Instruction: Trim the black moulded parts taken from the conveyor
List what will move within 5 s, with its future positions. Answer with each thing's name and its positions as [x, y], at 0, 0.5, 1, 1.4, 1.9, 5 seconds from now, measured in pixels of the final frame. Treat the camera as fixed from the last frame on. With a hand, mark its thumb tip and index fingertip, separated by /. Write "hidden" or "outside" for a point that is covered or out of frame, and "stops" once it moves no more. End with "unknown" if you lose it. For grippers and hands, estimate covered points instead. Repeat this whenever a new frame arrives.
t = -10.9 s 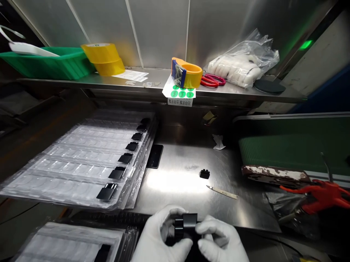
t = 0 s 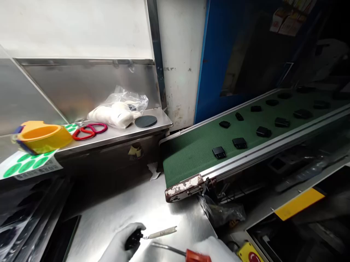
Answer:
black moulded plastic part: hidden [155, 246] outside hidden hidden hidden
red air blow gun: hidden [217, 184] [205, 202] stops

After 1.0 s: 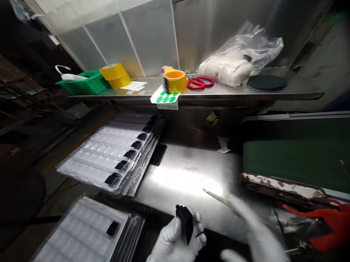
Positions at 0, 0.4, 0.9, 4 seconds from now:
black moulded plastic part: [185, 222] outside outside hidden
left hand: [180, 220]/[191, 214] outside outside outside

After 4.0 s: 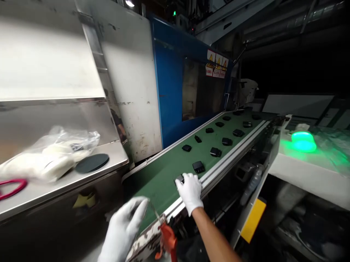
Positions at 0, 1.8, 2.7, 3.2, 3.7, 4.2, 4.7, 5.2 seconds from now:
black moulded plastic part: [180, 180] outside outside outside outside hidden hidden hidden
right hand: [179, 178]/[182, 175] outside unknown

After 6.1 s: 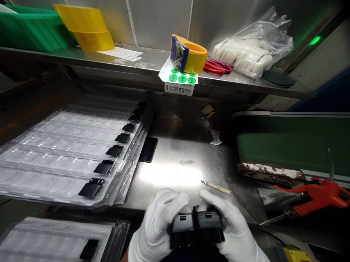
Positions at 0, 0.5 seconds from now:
black moulded plastic part: [182, 230] [167, 228]
left hand: [187, 224]/[187, 199] [193, 241]/[183, 234]
right hand: [203, 231]/[205, 197] [206, 246]/[202, 211]

